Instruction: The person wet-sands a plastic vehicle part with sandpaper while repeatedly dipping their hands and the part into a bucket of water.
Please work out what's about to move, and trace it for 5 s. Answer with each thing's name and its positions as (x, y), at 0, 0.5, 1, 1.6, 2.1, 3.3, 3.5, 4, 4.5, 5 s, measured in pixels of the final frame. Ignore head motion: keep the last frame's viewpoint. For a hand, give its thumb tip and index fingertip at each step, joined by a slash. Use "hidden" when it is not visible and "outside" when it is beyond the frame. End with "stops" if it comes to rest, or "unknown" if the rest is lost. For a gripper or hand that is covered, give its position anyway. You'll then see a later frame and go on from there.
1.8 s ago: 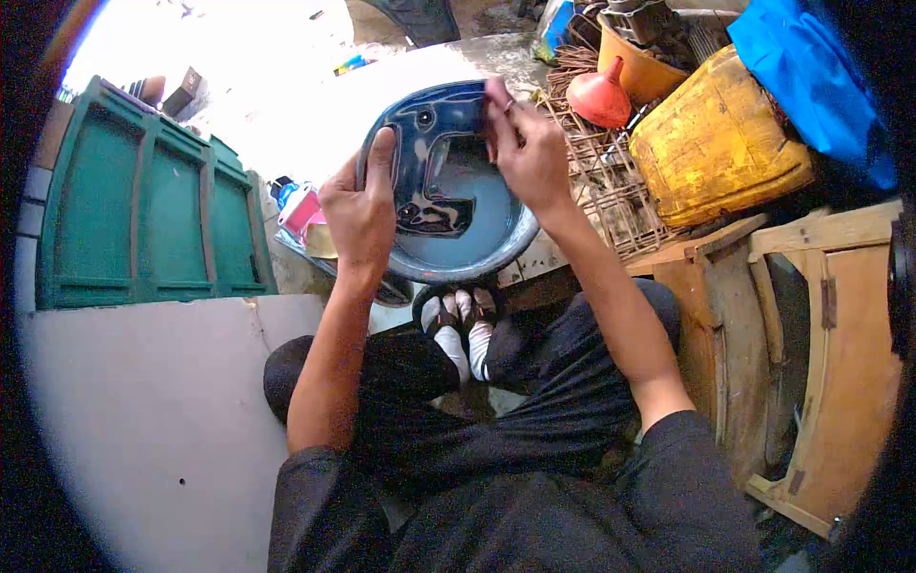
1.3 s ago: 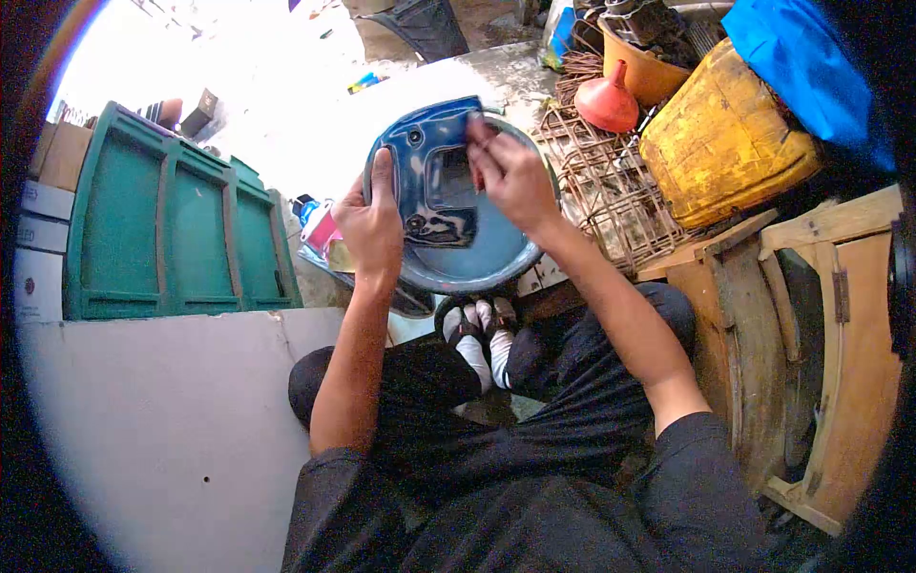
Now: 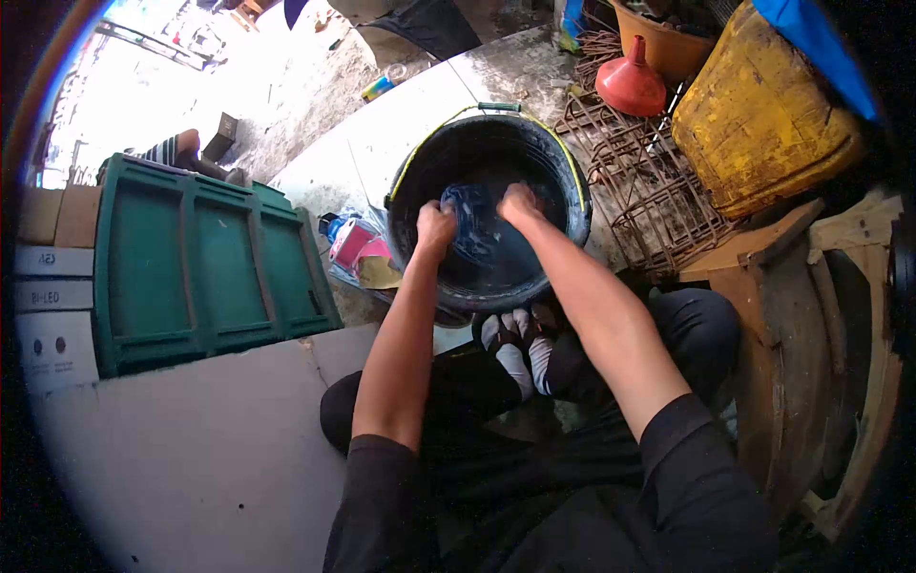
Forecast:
blue plastic vehicle panel: (467, 215) (422, 203) (434, 200) (428, 190) (452, 213) (431, 215) (433, 220) (425, 225) (429, 228) (440, 231)
reddish-brown piece of sandpaper: hidden (469, 157) (478, 139) (496, 138) (497, 131) (501, 113) (487, 123) (478, 121) (479, 138) (493, 128)
left hand: (451, 201)/(444, 210) (403, 207)/(405, 204) (398, 202)/(410, 186) (401, 195)/(416, 180) (434, 212)/(435, 214) (396, 178)/(413, 158) (388, 179)/(409, 160) (373, 184)/(386, 153) (374, 175)/(395, 166) (392, 180)/(419, 181)
right hand: (498, 204)/(508, 195) (475, 165)/(477, 155) (490, 153)/(488, 144) (487, 147)/(481, 146) (494, 143)/(488, 135) (507, 128)/(501, 107) (488, 144)/(484, 119) (473, 161)/(460, 127) (481, 160)/(470, 131) (483, 153)/(476, 127)

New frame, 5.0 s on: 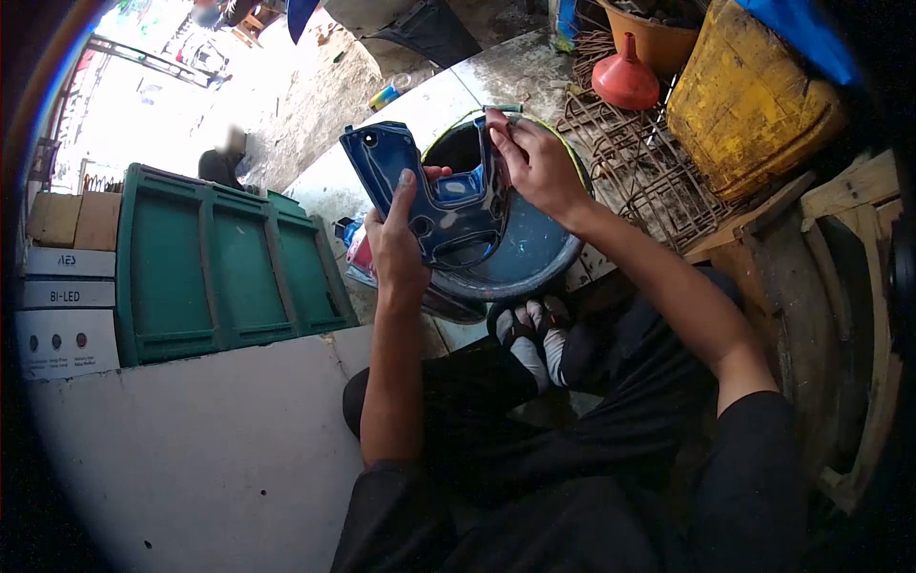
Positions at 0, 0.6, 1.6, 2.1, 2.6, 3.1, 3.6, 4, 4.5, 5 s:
reddish-brown piece of sandpaper: (497, 126) (494, 135) (501, 147) (510, 128) (489, 169) (492, 151) (510, 133) (506, 141) (491, 153) (494, 153)
right hand: (489, 148)/(481, 126) (490, 153)/(488, 143) (495, 149)/(503, 169) (502, 135)/(506, 158) (489, 166)/(491, 177) (491, 155)/(496, 169) (502, 139)/(509, 163) (498, 151)/(504, 171) (495, 152)/(502, 173) (486, 161)/(496, 177)

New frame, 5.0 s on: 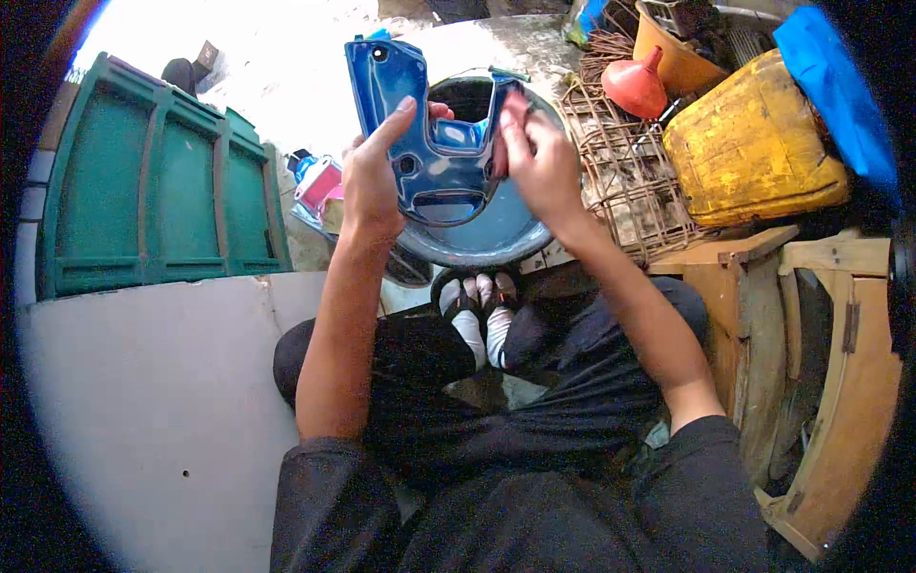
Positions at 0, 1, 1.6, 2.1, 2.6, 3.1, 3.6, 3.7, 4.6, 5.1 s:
blue plastic vehicle panel: (447, 168) (458, 189) (449, 171) (452, 173) (445, 168) (454, 169) (448, 170) stops
reddish-brown piece of sandpaper: (512, 110) (508, 118) (499, 113) (518, 104) (489, 131) (525, 91) (502, 113) (503, 104) (521, 93) (529, 84)
left hand: (406, 101)/(439, 108) (443, 117)/(464, 129) (422, 104)/(445, 114) (418, 104)/(446, 114) (413, 106)/(440, 116) (415, 105)/(445, 114) (408, 103)/(439, 109) (411, 103)/(440, 111) (400, 98)/(438, 104) (399, 99)/(434, 105)
right hand: (505, 116)/(504, 136) (506, 118)/(505, 142) (496, 124)/(495, 129) (505, 117)/(504, 124) (491, 132)/(490, 140) (512, 100)/(509, 113) (502, 114)/(498, 119) (506, 108)/(502, 117) (515, 102)/(511, 104) (519, 93)/(516, 88)

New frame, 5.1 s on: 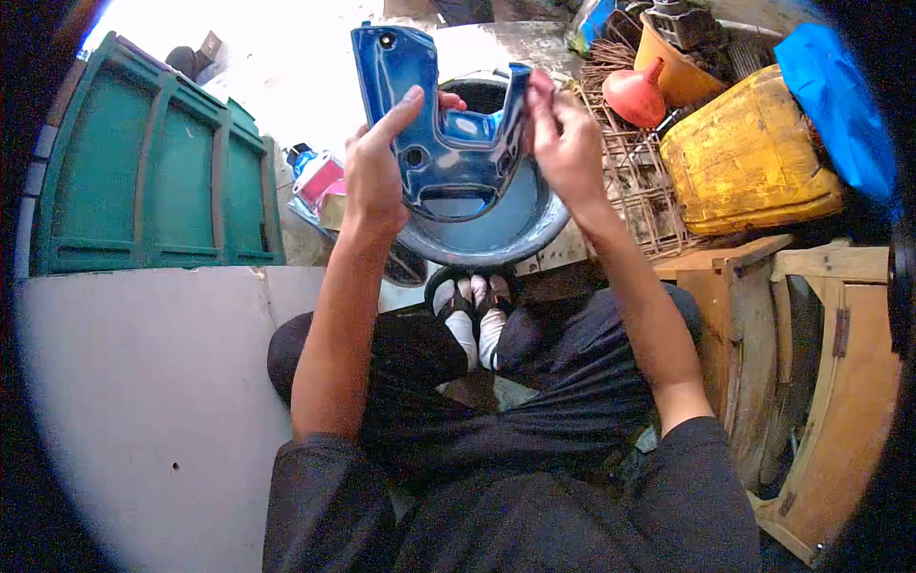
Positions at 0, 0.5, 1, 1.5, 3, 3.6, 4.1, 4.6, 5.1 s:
reddish-brown piece of sandpaper: (538, 87) (518, 105) (547, 82) (543, 109) (526, 92) (506, 95) (503, 98) (537, 92) (536, 93)
right hand: (528, 95)/(524, 91) (521, 108)/(517, 107) (542, 86)/(532, 81) (549, 92)/(530, 78) (542, 124)/(519, 83) (518, 126)/(500, 104) (506, 120)/(505, 101) (535, 105)/(532, 91) (533, 108)/(529, 97)

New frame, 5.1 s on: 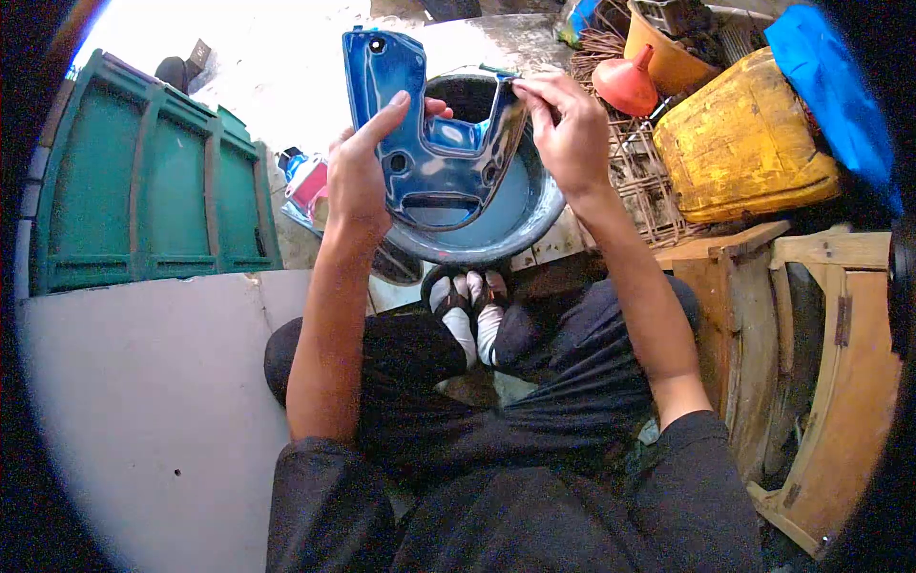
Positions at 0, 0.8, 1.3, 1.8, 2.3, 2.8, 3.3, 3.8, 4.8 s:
reddish-brown piece of sandpaper: (518, 86) (503, 100) (505, 100) (516, 94) (508, 96) (509, 97) (492, 99) (490, 102) (495, 97)

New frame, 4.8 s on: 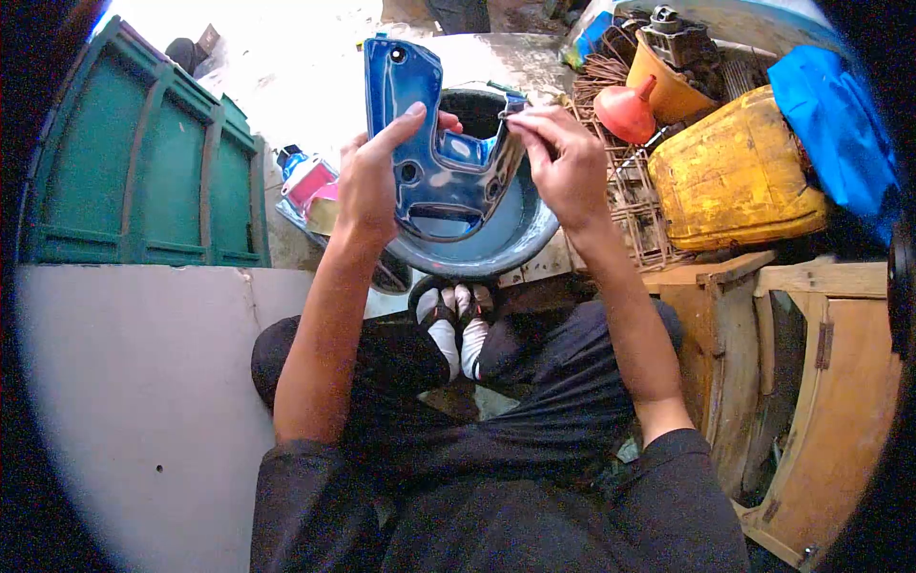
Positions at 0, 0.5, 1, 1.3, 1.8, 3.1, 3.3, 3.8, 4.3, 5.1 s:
blue plastic vehicle panel: (449, 182) (440, 176) (447, 180) (452, 181) (441, 173) (473, 181) (475, 187) (475, 193) (477, 181) (478, 183)
reddish-brown piece of sandpaper: (508, 116) (517, 114) (514, 118) (525, 112) (501, 123) (492, 115) (486, 128) (485, 132) (500, 122) (500, 126)
left hand: (418, 109)/(447, 122) (412, 103)/(440, 115) (420, 108)/(446, 121) (421, 108)/(447, 121) (409, 103)/(439, 114) (452, 111)/(488, 138) (446, 114)/(493, 149) (446, 118)/(488, 158) stops
right hand: (526, 125)/(520, 116) (529, 124)/(525, 112) (520, 126)/(516, 115) (528, 123)/(523, 113) (516, 128)/(509, 119) (506, 133)/(501, 116) (498, 143)/(494, 129) (495, 148)/(490, 133) (504, 137)/(501, 122) (505, 140)/(503, 128)

